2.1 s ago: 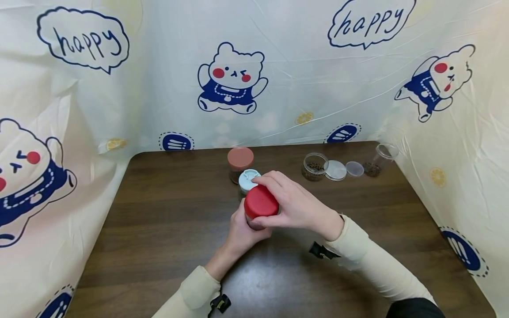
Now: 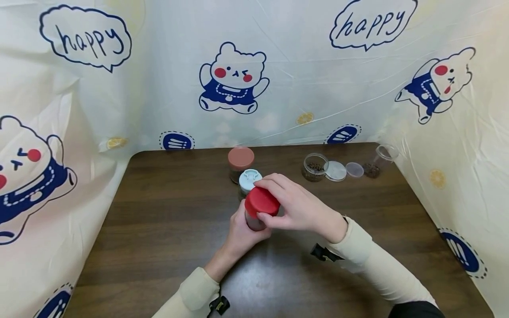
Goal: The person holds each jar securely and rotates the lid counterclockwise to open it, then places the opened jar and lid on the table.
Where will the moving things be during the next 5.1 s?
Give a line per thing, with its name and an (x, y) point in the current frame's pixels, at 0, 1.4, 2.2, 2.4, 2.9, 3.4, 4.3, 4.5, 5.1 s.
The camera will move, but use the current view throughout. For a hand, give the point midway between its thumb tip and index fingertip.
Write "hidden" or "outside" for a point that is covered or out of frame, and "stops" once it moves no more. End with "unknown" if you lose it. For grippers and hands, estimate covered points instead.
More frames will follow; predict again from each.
red lid: (262, 201) (338, 183) (356, 185) (356, 185) (357, 184) (361, 185) stops
tall clear plastic jar with beans: (256, 221) (254, 209) (253, 209) (252, 209) (254, 210) (256, 211) (260, 216) stops
left hand: (257, 213) (254, 215) (252, 215) (251, 215) (253, 215) (257, 218) (261, 222) stops
right hand: (250, 201) (334, 181) (352, 188) (352, 188) (355, 183) (336, 182) (269, 208) (265, 212) (259, 214)

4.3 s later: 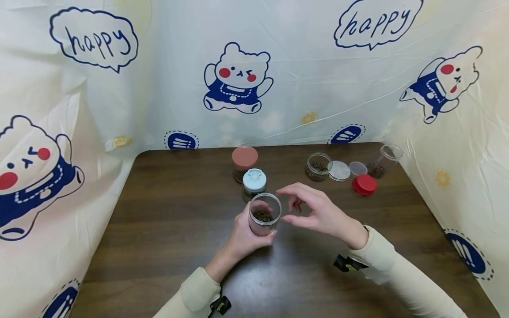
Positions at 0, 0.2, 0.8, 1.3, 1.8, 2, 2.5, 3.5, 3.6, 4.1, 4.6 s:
tall clear plastic jar with beans: (264, 215) (265, 214) (267, 215) (269, 217) (273, 219) (275, 219) (305, 206) (401, 178) (400, 180) stops
left hand: (265, 221) (265, 221) (266, 222) (269, 224) (272, 226) (271, 224) (259, 213) (239, 201) (240, 201) (241, 204) (241, 205)
right hand: (273, 207) (269, 211) (263, 213) (263, 214) (269, 216) (272, 215) (303, 200) (403, 174) (404, 174) (400, 174) (398, 173)

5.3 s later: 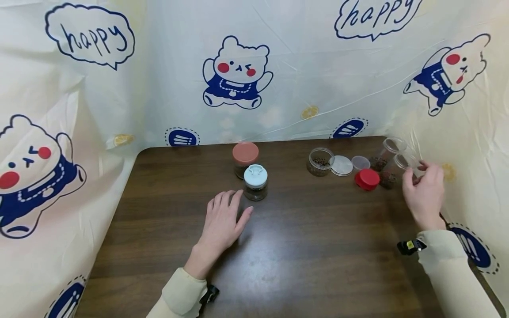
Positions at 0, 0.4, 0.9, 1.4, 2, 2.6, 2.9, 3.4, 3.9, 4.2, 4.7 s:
light blue lid: (255, 175) (255, 175) (255, 175) (255, 175) (256, 176) (262, 178) (273, 184) (279, 193) stops
round glass jar with beans: (255, 191) (255, 191) (255, 191) (255, 191) (256, 193) (262, 195) (270, 202) (269, 211) stops
left hand: (239, 201) (237, 202) (240, 203) (237, 204) (231, 203) (228, 205) (232, 206) (243, 209) (248, 212) (254, 208) (269, 205)
right hand: (409, 165) (370, 168) (317, 185) (286, 189) (249, 177) (252, 179) (262, 184) (268, 192) stops

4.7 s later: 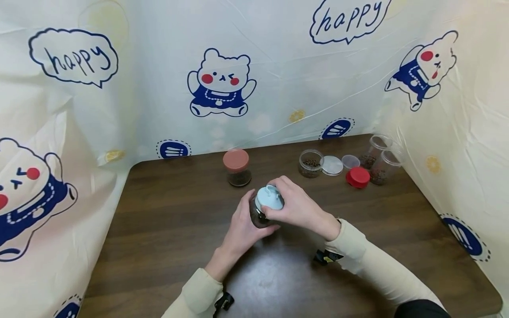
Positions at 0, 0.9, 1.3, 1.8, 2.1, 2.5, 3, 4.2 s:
light blue lid: (270, 199) (256, 200) (253, 200) stops
round glass jar with beans: (261, 214) (253, 218) (251, 219) stops
left hand: (259, 208) (251, 207) stops
right hand: (258, 199) (248, 197) (240, 203) stops

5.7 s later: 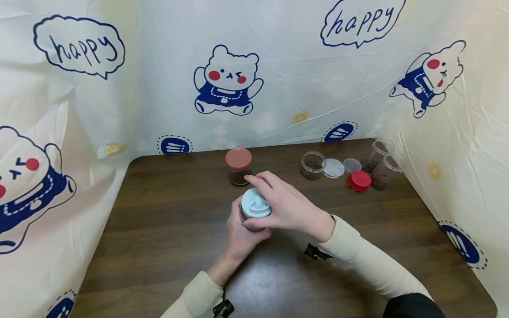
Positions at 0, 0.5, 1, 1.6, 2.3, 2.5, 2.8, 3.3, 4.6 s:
light blue lid: (256, 203) (253, 202) (252, 201) (250, 204) (251, 204) (253, 203) (255, 201) (289, 179) (334, 181)
right hand: (238, 200) (238, 203) (241, 204) (240, 204) (241, 205) (242, 204) (244, 202) (279, 178) (328, 182)

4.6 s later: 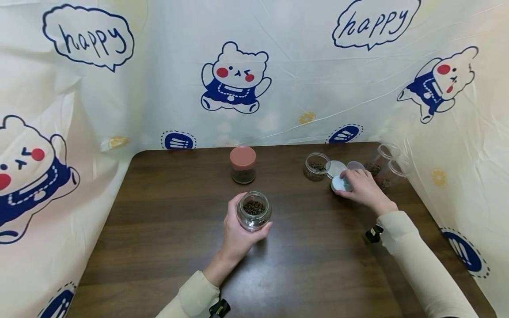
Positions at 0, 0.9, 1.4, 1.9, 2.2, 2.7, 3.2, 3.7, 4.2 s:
round glass jar with beans: (254, 212) (256, 212) (254, 211) (256, 214) (259, 216) (264, 223) stops
left hand: (252, 209) (254, 209) (252, 210) (254, 212) (256, 216) (263, 222) stops
right hand: (332, 184) (332, 185) (334, 181) (319, 183) (302, 194) (274, 216) (264, 220) (259, 221) (259, 221)

